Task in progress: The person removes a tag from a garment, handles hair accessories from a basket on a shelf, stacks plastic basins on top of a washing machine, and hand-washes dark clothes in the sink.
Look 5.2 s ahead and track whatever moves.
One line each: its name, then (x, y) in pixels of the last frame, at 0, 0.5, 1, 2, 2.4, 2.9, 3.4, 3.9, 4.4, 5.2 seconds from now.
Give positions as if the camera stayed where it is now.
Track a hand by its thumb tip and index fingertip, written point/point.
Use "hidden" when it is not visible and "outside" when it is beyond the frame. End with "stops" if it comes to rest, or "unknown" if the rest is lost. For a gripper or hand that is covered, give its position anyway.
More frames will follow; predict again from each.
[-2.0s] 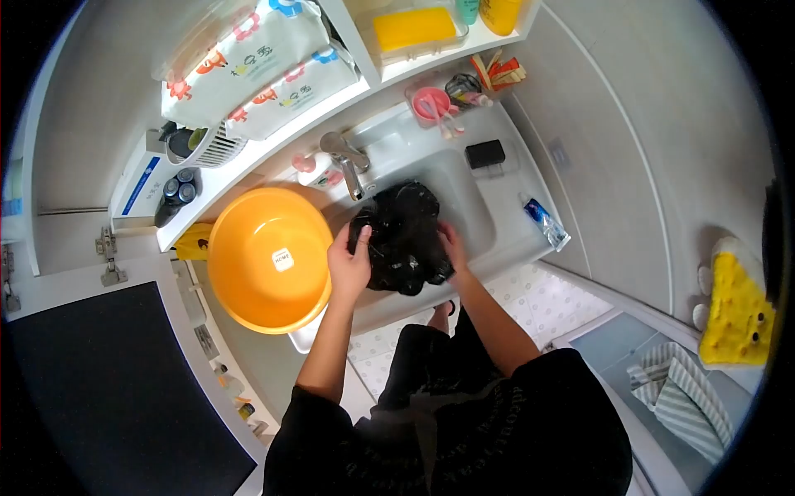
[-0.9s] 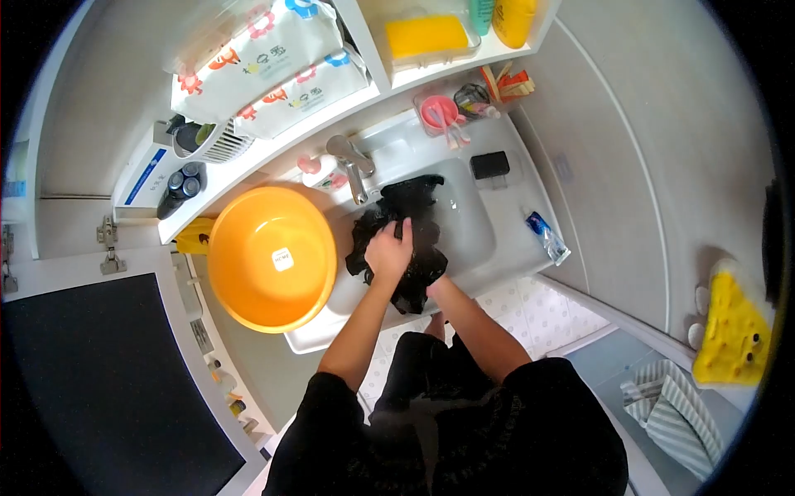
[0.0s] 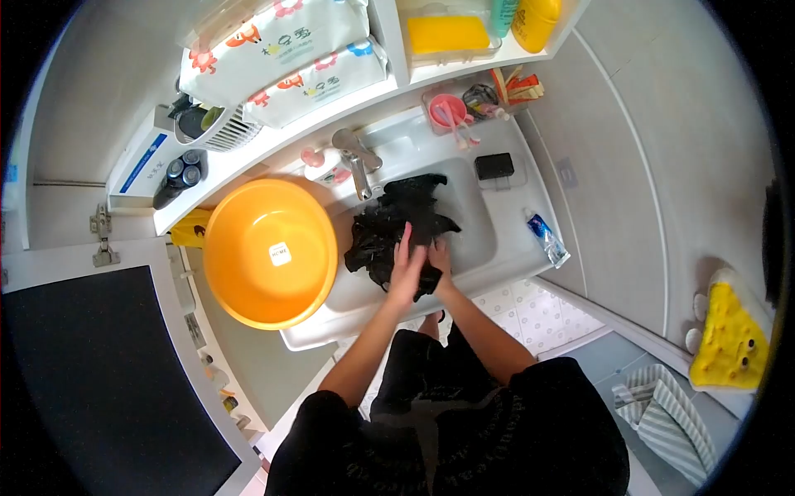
large orange plastic basin: (271, 254) (271, 254) (262, 259) (362, 326) (529, 381) (633, 424) (687, 372) (719, 319) (734, 264) (735, 198)
nested yellow duck basin and white basin: hidden hidden hidden hidden hidden (679, 187) (679, 187) (679, 187) (679, 187) (720, 181)
left hand: (419, 246)/(403, 225) (377, 221)/(388, 225) (295, 318)/(309, 305) (352, 379)/(341, 358) (449, 407)/(447, 383) (574, 429)/(583, 410) (642, 375)/(645, 361) (690, 324)/(687, 311) (694, 231)/(676, 230) (713, 218)/(701, 208)
right hand: (412, 255)/(426, 232) (405, 222)/(416, 226) (368, 262)/(369, 236) (446, 359)/(444, 335) (542, 424)/(548, 403) (599, 450)/(604, 439) (652, 404)/(652, 396) (690, 350)/(690, 342) (714, 297)/(713, 290) (724, 226)/(721, 217)

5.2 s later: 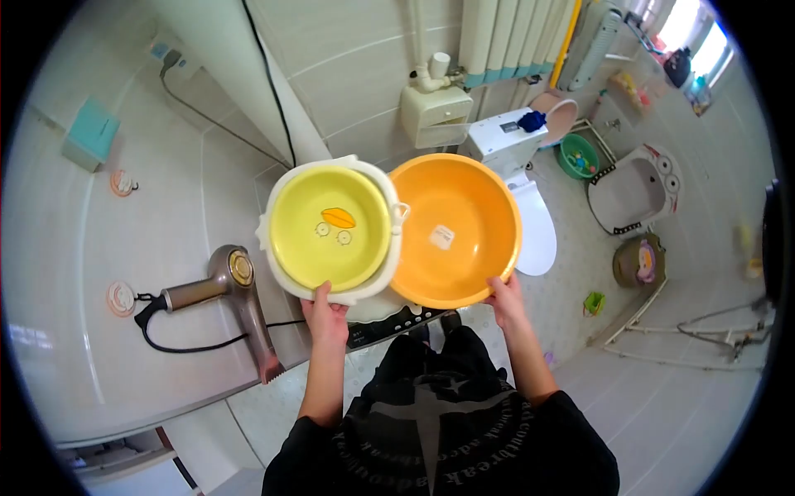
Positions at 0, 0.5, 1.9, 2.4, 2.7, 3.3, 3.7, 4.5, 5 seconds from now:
large orange plastic basin: (447, 232) (378, 227) (292, 341) (292, 341) hidden hidden hidden hidden hidden
nested yellow duck basin and white basin: (330, 229) (379, 222) (313, 315) (313, 315) hidden hidden hidden hidden hidden
small wet black garment: hidden hidden hidden hidden hidden hidden hidden (162, 306) (121, 300)
left hand: (328, 283)/(314, 273) (367, 264)/(354, 260) (259, 442)/(258, 429) (211, 437)/(214, 426) (182, 407)/(185, 398) (154, 360)/(158, 352) (168, 328)/(169, 320) (158, 307)/(163, 307) (111, 297)/(120, 290)
right hand: (490, 277)/(492, 263) (431, 250)/(433, 234) (288, 418)/(290, 417) (224, 400)/(226, 398) (204, 381)/(206, 377) (185, 349)/(185, 341) (169, 322)/(168, 306) (177, 312)/(177, 296) (147, 313)/(151, 301)

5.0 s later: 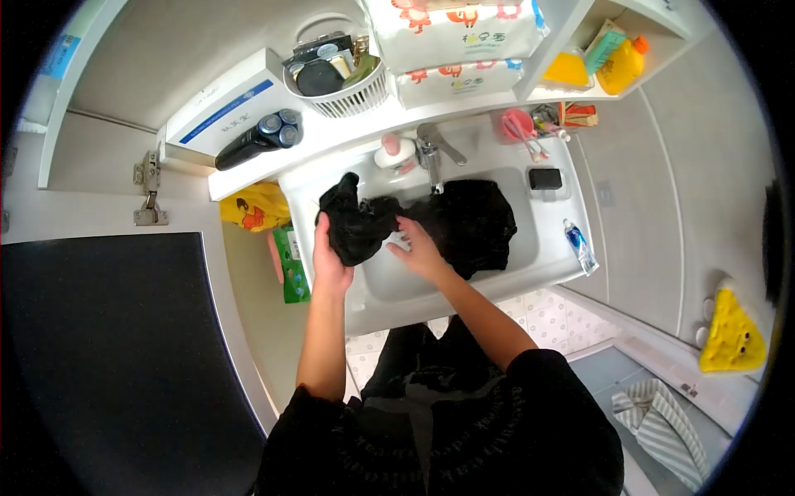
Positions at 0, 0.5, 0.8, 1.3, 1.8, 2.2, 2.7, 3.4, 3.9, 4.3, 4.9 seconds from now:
small wet black garment: (354, 223) (401, 228) (406, 220) (409, 241) (419, 234) (420, 245) (424, 255) (412, 245) (420, 240) (420, 252) (432, 249)
left hand: (320, 216)/(341, 199) (413, 265)/(393, 231) (415, 259)/(416, 225) (399, 244)/(403, 227) (429, 263)/(422, 240) (420, 222)/(413, 225) (435, 237)/(426, 235) (423, 280)/(419, 258) (415, 252)/(411, 245) (402, 251)/(407, 242) (462, 264)/(450, 245)
right hand: (391, 247)/(396, 223) (424, 274)/(422, 248) (426, 271)/(424, 244) (432, 235)/(420, 236) (432, 221)/(412, 224) (436, 237)/(424, 237) (414, 247)/(421, 243) (424, 257)/(436, 249) (436, 247)/(437, 247) (441, 226)/(418, 227) (443, 245)/(425, 239)

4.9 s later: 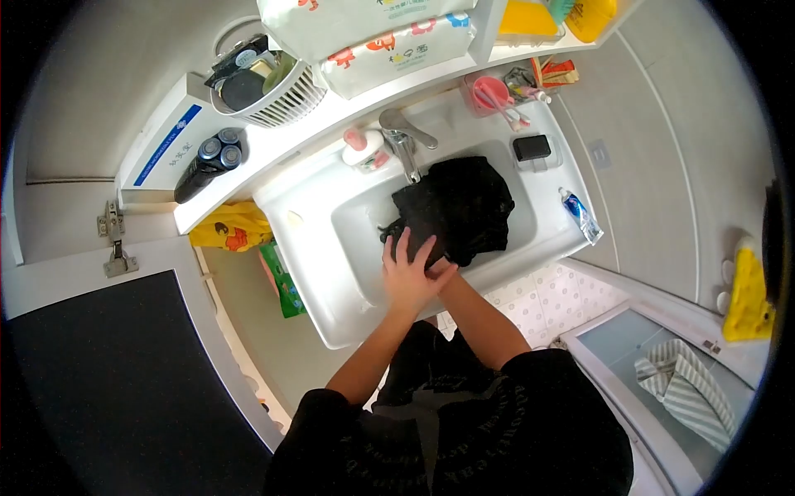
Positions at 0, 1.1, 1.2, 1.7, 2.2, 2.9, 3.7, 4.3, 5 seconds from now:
small wet black garment: (411, 247) (396, 254) (384, 255) (331, 260) (325, 253) stops
wet black garment: hidden hidden hidden hidden hidden (425, 206) (412, 217) (384, 248) (395, 233)
left hand: (451, 256)/(433, 238) (382, 225)/(385, 238) (369, 228)/(373, 239) (317, 239)/(296, 227) (342, 247)/(326, 232) (412, 226)/(391, 208) (380, 216)/(394, 214) (348, 257)/(362, 238) (386, 263)/(372, 266)
right hand: (432, 236)/(412, 233) (400, 236)/(404, 234) (397, 235)/(398, 233) (401, 252)/(401, 243) (416, 258)/(417, 243) (489, 224)/(496, 212) (447, 251)/(443, 218) (420, 250)/(417, 223) (414, 267)/(414, 226)

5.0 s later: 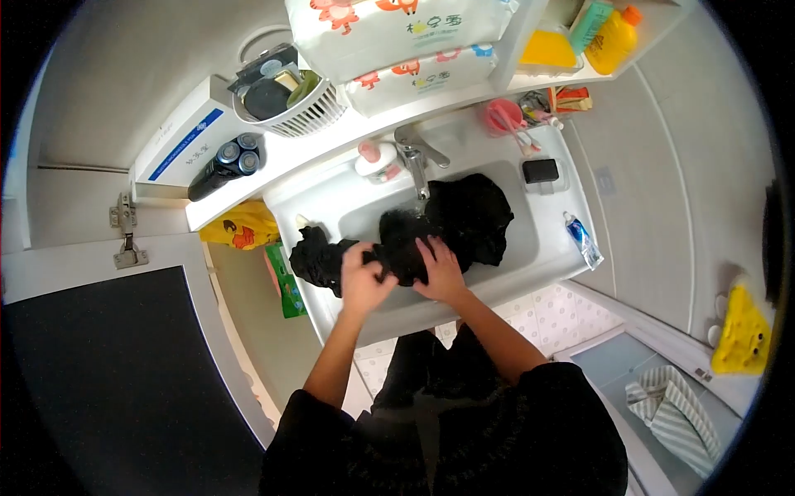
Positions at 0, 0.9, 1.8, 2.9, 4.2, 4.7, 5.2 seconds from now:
wet black garment: (401, 246) (410, 229) (405, 247) (405, 248) (381, 279) (377, 256) (402, 248)
left hand: (390, 275)/(377, 276) (407, 247)/(407, 224) (378, 251)/(382, 248) (380, 222)/(395, 225) (328, 284)/(352, 255) (323, 256)/(338, 241) (424, 250)/(397, 220)
right hand: (417, 279)/(419, 239) (417, 259)/(425, 217) (424, 243)/(408, 237) (405, 238)/(406, 250) (418, 224)/(401, 240) (426, 230)/(396, 232) (415, 228)/(401, 232)

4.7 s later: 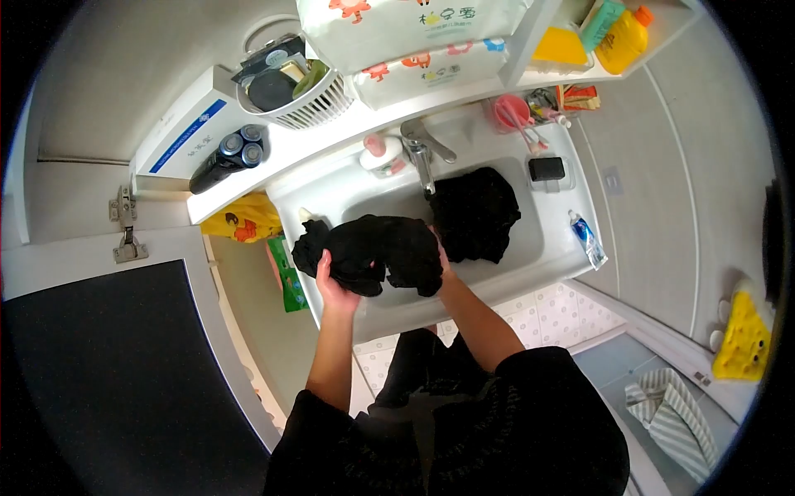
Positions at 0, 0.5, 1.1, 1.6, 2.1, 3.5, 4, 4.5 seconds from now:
wet black garment: (381, 252) (406, 243) (409, 249) (401, 266) (342, 272) (338, 279) stops
wet black garment: (476, 215) (476, 215) (476, 215) (476, 215) (476, 215) (433, 236) (444, 231) (446, 236)
left hand: (326, 251)/(342, 236) (429, 246)/(402, 215) (429, 244)/(417, 233) (380, 242)/(383, 252) (324, 276)/(304, 265) (425, 254)/(413, 231) (418, 256)/(398, 224) (419, 242)/(425, 239)
right hand: (430, 225)/(400, 227) (420, 224)/(405, 227) (427, 234)/(415, 236) (410, 246)/(412, 251) (345, 299)/(347, 277) (440, 257)/(438, 229) (458, 243)/(463, 225) (455, 249)/(457, 228)

